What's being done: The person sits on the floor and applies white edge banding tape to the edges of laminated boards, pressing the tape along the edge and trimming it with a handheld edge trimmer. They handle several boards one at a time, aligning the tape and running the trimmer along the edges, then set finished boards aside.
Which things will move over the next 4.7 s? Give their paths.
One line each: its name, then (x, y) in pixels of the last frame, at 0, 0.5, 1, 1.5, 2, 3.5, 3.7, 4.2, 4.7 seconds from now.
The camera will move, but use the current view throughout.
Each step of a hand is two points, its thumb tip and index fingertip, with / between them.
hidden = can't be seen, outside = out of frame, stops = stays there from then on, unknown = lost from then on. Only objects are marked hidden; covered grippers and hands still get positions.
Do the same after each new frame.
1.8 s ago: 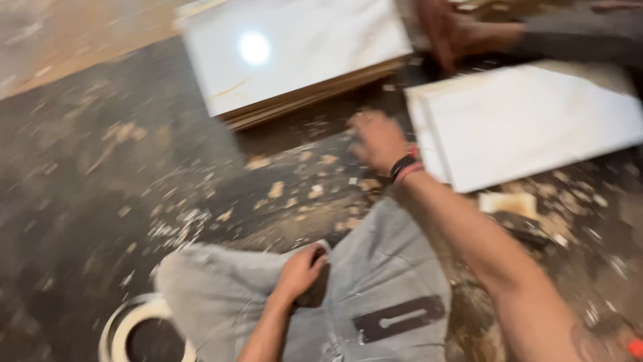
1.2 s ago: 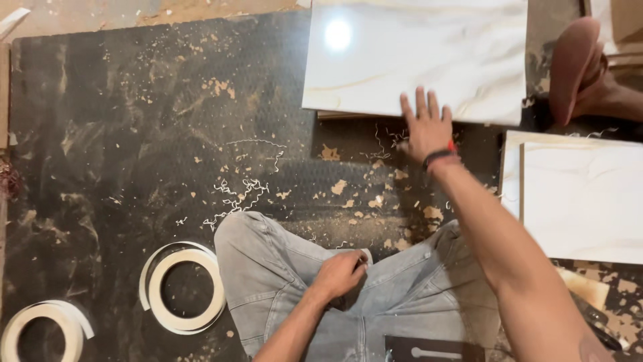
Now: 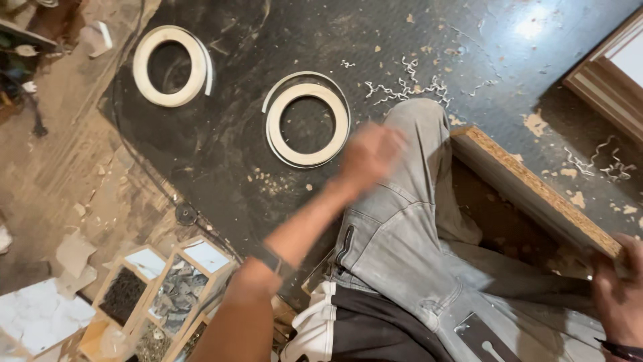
white marble-patterned laminated board: (548, 206) (569, 246) (615, 291) (596, 287) (586, 298) (584, 300) (578, 298) (576, 286) (586, 284)
white edge banding tape: (306, 121) (312, 131) (477, 222) (545, 246) (545, 258) (549, 269) (546, 268) (541, 256) (550, 247)
left hand: (397, 148)/(398, 146) (362, 117)/(358, 106) (501, 244)/(519, 241) (504, 213)/(512, 206) (606, 340)/(640, 340) outside outside outside (635, 329)/outside
right hand: (600, 259)/(613, 252) (591, 273)/(608, 265) (601, 306)/outside outside outside outside outside outside outside

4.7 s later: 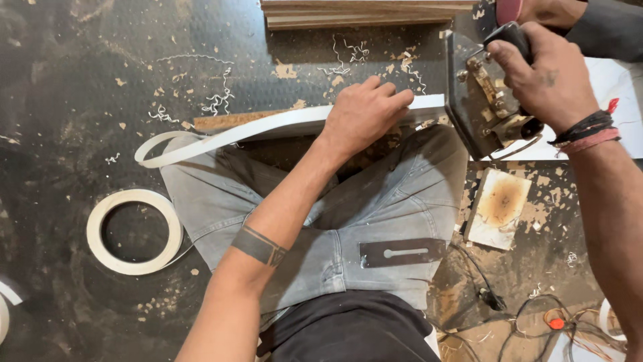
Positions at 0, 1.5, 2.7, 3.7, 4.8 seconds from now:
white marble-patterned laminated board: (340, 117) (341, 107) (341, 100) (348, 95) (330, 101)
white edge banding tape: (306, 116) (318, 96) (307, 89) (312, 91) (224, 93)
clothes iron with black handle: (488, 93) (443, 81) (386, 83) (397, 70) (200, 97)
left hand: (405, 112)/(401, 102) (278, 105)/(272, 98) (278, 97)/(274, 92) (274, 101)/(267, 95) (195, 99)/(193, 95)
right hand: (494, 45)/(508, 56) (447, 42)/(455, 40) (366, 37)/(374, 38) (398, 32)/(417, 27) (203, 42)/(229, 30)

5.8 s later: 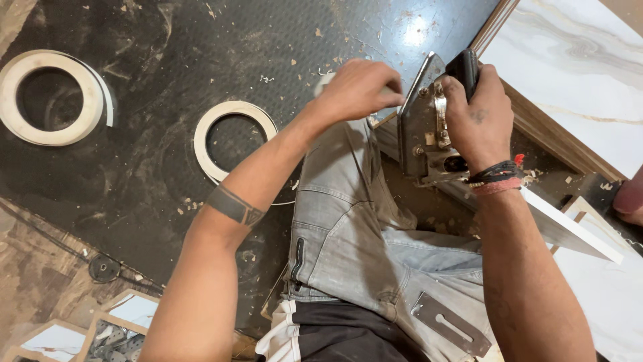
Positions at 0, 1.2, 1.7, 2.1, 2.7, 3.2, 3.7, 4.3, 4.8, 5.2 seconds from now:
white marble-patterned laminated board: (487, 186) (499, 192) (474, 185) (501, 203) (486, 207) (485, 200) (483, 197) (494, 196) (486, 194) (489, 193)
white edge banding tape: (384, 116) (239, 146) stops
clothes iron with black handle: (434, 121) (477, 145) (641, 275) (524, 339) (549, 352) stops
left hand: (399, 101)/(395, 95) (391, 129)/(391, 109) (382, 130)/(383, 112) (426, 163)/(450, 132) (464, 192)/(469, 181) (468, 191)/(473, 178) (467, 187)/(471, 163) (450, 183)/(443, 142) (508, 228)/(550, 191) (450, 117)/(442, 106)
right hand: (447, 78)/(468, 78) (475, 111)/(493, 111) outside (529, 335)/(528, 331) (567, 270)/(587, 257) (569, 263)/(578, 256) (596, 222)/(571, 225) (500, 183)/(516, 155) (593, 220)/(584, 211) (578, 222)/(567, 216)

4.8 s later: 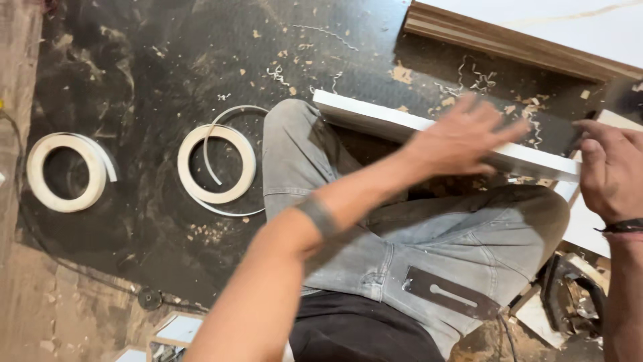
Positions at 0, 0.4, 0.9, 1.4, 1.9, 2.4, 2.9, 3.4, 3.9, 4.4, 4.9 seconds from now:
white marble-patterned laminated board: (462, 141) (458, 140) (453, 141) (450, 145) (457, 143) (442, 145) (438, 144) (442, 145) (436, 143) (448, 145) (430, 136)
left hand: (496, 171)/(529, 118) (375, 77)/(377, 65) (354, 68)/(352, 58) (423, 98)/(403, 52) (398, 100)/(394, 69) (365, 90)/(348, 95) (369, 91)/(351, 95) (370, 93)/(353, 98) (375, 97)/(359, 95) (365, 92)/(345, 94) (557, 133)/(533, 89)
right hand: (587, 138)/(580, 128) (579, 142)/(571, 137) (357, 79)/(357, 71) (595, 136)/(580, 150) (588, 136)/(575, 147) (446, 106)/(459, 88) outside/(599, 152) (609, 184)/(617, 186) (563, 136)/(559, 146) (454, 122)/(450, 115) (564, 134)/(555, 133)

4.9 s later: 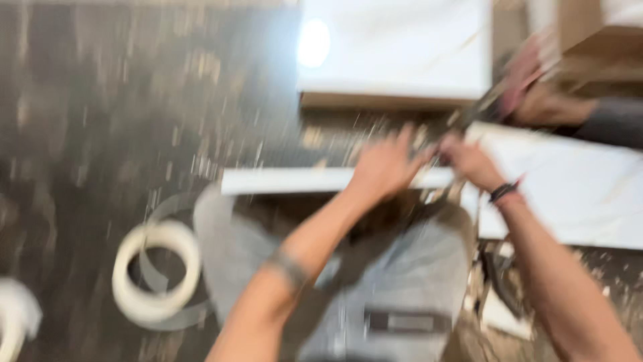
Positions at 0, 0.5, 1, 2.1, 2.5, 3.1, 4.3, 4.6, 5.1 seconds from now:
white marble-patterned laminated board: (347, 181) (339, 185) (352, 187) (376, 188) (376, 189) (369, 190) (360, 192) (360, 192) (366, 188)
dark slotted metal trimming blade: (406, 322) (406, 322) (403, 325) (278, 157) (283, 143) (346, 148) hidden hidden (398, 183)
left hand: (431, 154)/(405, 126) (212, 159)/(205, 150) (378, 340)/(378, 316) (315, 171)/(332, 167) (318, 180)/(320, 176) (392, 183)/(387, 180) (380, 127)/(386, 118) (408, 192)/(424, 170) (261, 200)/(230, 175)
right hand: (444, 151)/(438, 152) (447, 144)/(439, 154) (504, 165)/(469, 169) (500, 180)/(464, 175) (498, 188)/(462, 180) (493, 189)/(459, 182) (519, 176)/(521, 165) (408, 204)/(409, 166) (393, 185)/(378, 175)

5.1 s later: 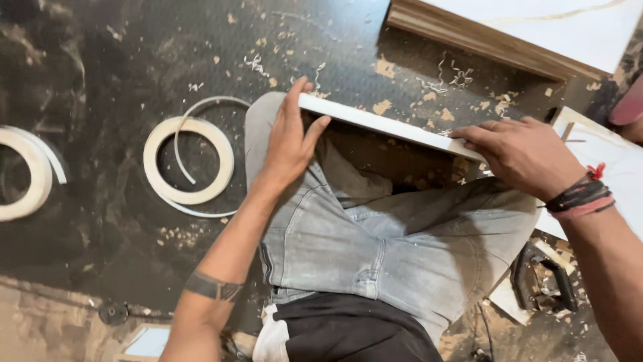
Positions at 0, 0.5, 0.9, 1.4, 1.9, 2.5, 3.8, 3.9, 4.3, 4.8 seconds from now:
white marble-patterned laminated board: (432, 141) (437, 142) (439, 139) (433, 153) (406, 152) (435, 171) (425, 191) (427, 198) (471, 186) (581, 184)
dark slotted metal trimming blade: (487, 146) (419, 122) (325, 82) (451, 254) (423, 287) stops
left hand: (326, 120)/(300, 80) (334, 119)/(308, 83) (337, 111)/(282, 64) (355, 144)/(362, 120) (358, 148)/(366, 131) (314, 175)/(316, 171) (345, 210)/(331, 173) (349, 218)/(334, 181) (446, 231)/(429, 194) (541, 216)/(529, 197)
right hand: (477, 146)/(461, 130) (410, 114)/(404, 114) (324, 83)/(331, 76) (446, 259)/(450, 255) (447, 228)/(452, 226) (486, 236)/(487, 228) (490, 293)/(508, 281) (494, 295)/(514, 282) (513, 273)/(529, 270) (502, 254)/(518, 250)

